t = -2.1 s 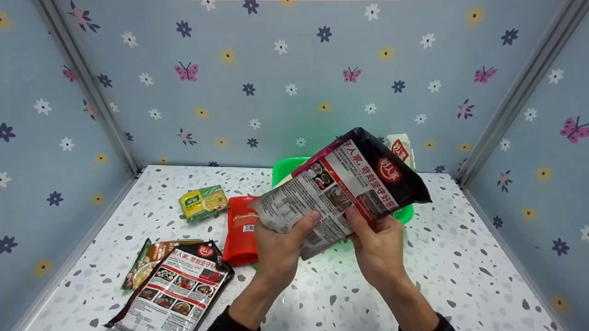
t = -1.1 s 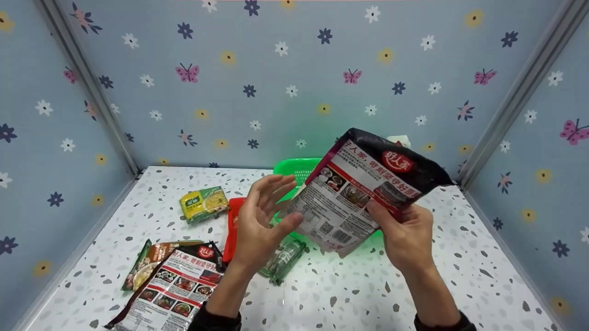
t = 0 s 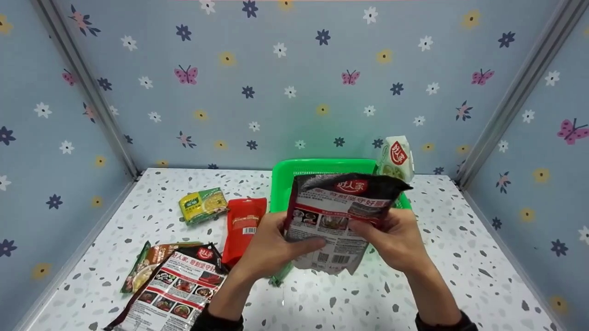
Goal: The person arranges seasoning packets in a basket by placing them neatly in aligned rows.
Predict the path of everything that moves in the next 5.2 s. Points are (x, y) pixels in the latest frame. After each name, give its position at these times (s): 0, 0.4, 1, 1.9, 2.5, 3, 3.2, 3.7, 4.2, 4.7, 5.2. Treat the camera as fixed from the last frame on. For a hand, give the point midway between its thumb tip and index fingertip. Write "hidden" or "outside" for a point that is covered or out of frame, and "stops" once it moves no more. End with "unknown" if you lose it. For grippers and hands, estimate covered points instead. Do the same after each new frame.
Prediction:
dark purple and cream seasoning packet: (338, 219) (338, 220) (339, 217) (321, 180) (323, 198) (327, 200) (326, 198) (329, 193) (352, 187) (382, 176) (376, 175)
left hand: (318, 227) (318, 227) (319, 222) (291, 194) (311, 208) (315, 211) (315, 211) (321, 214) (313, 215) (306, 212) (297, 221)
right hand: (343, 214) (344, 215) (343, 211) (335, 190) (327, 198) (340, 193) (343, 192) (348, 190) (370, 180) (398, 171) (391, 169)

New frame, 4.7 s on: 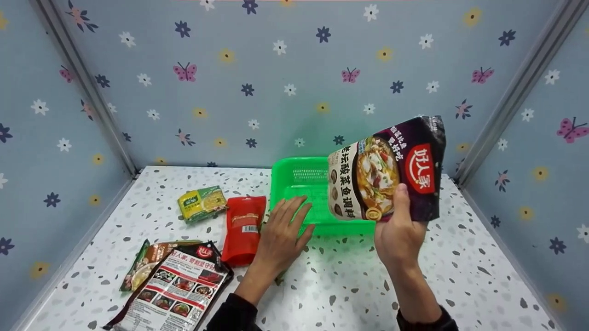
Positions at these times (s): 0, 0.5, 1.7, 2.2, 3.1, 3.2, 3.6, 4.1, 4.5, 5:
dark purple and cream seasoning packet: (383, 174) (377, 173) (370, 167) (368, 174) stops
left hand: (306, 210) (297, 220) stops
right hand: (399, 169) (391, 167) (379, 152) (375, 158) (374, 159) (374, 159) (365, 164) (361, 168) (365, 171) (364, 193)

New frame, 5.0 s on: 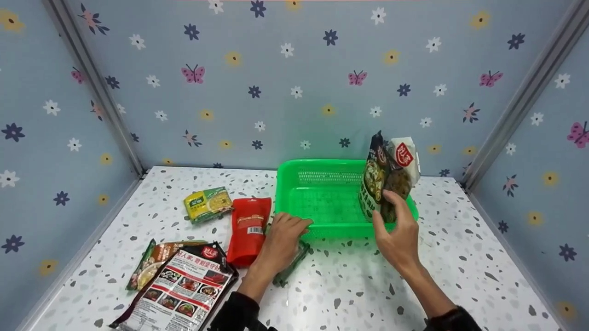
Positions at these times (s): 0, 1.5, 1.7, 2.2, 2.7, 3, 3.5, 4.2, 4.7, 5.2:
black and red seasoning packet: (179, 292) (179, 292) (179, 292) (179, 292) (179, 292) (189, 289) (189, 289) (189, 289) (195, 285) (239, 257)
left hand: (305, 222) (305, 220) (303, 217) (238, 215) (183, 250) (164, 265) (163, 279) (162, 272) (172, 260) (206, 234)
right hand: (370, 196) (328, 222) stops

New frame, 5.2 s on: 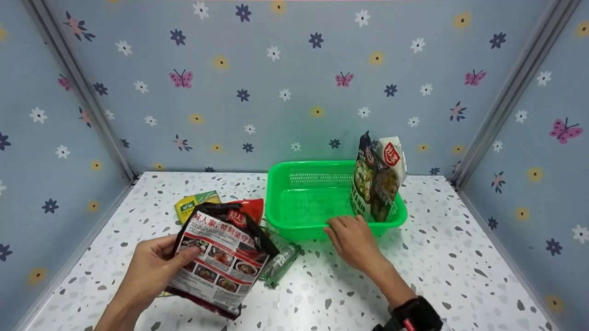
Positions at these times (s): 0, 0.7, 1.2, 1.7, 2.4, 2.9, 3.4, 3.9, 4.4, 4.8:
black and red seasoning packet: (219, 260) (286, 215) (313, 207) (306, 198) (300, 204) (308, 205) (322, 199) (324, 204) (322, 204) (289, 187)
left hand: (194, 238) (257, 206) (283, 200) (279, 195) (278, 197) (284, 201) (294, 203) (316, 225) (313, 219) (295, 203)

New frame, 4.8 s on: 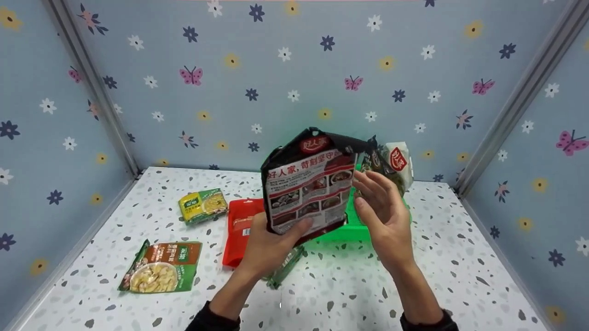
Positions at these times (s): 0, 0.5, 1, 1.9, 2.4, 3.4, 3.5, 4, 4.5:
black and red seasoning packet: (308, 187) (288, 173) (304, 182) (324, 197) (324, 195) (393, 174) (397, 173) (396, 173) (369, 168)
left hand: (303, 203) (282, 192) (277, 190) (301, 204) (306, 207) (306, 217) (304, 220) (295, 225) (294, 224)
right hand: (356, 183) (338, 189) (312, 205) (331, 195) (336, 195) (404, 174) (408, 173) (403, 170) (375, 160)

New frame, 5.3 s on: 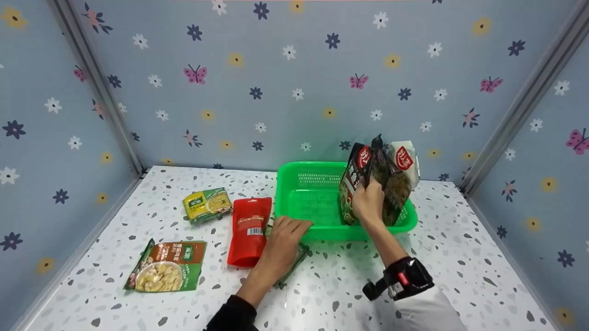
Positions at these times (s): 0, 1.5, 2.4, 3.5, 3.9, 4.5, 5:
right hand: (352, 173) (351, 189) (351, 195) (348, 187) (351, 185) (355, 195) (353, 196)

